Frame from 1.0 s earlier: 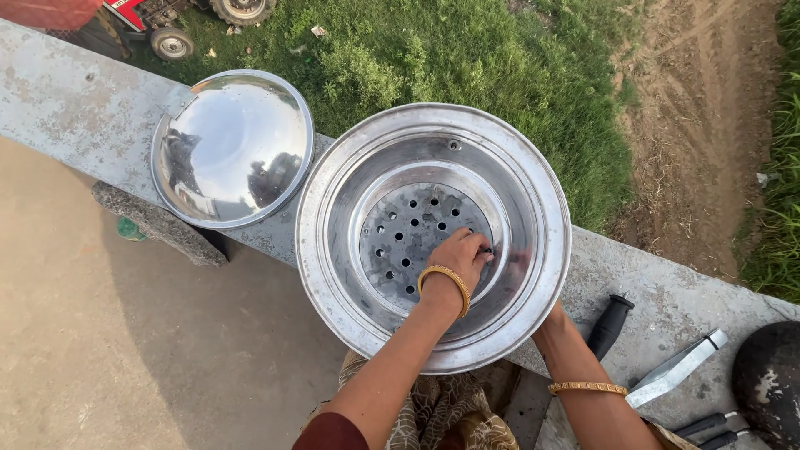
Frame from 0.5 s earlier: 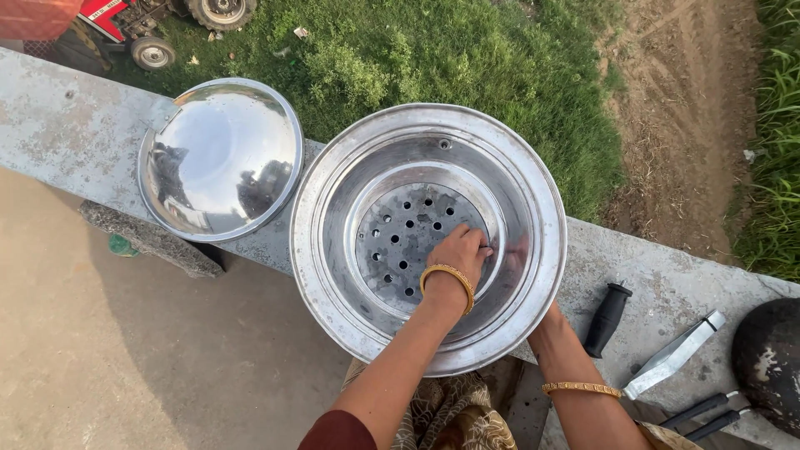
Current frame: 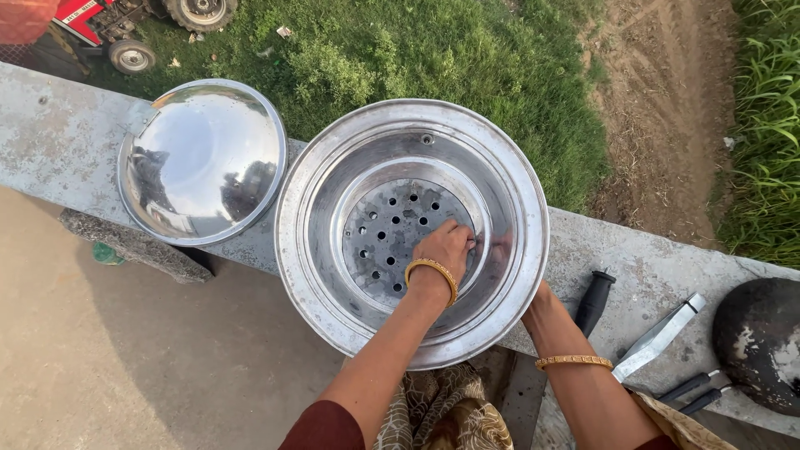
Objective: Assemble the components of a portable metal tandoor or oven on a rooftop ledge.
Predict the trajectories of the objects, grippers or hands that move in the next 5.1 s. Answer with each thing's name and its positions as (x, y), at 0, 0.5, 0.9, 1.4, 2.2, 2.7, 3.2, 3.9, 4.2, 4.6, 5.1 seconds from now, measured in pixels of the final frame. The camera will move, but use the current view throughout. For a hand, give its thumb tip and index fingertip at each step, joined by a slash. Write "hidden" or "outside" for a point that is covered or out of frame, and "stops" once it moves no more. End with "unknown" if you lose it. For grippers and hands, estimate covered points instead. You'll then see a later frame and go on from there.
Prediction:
small metal screw: (472, 241) (474, 236) (478, 235) (473, 237) (467, 233) (462, 239) (464, 235) (466, 232) (464, 233) stops
left hand: (469, 240)/(467, 241) (472, 239)/(466, 234) (474, 238)/(468, 233) (471, 237)/(458, 229) (464, 235)/(456, 226) (460, 241)/(457, 235) (464, 234)/(455, 229) (465, 234)/(458, 229) (451, 236)/(459, 230) (454, 237)/(451, 225) (458, 233)/(454, 231)

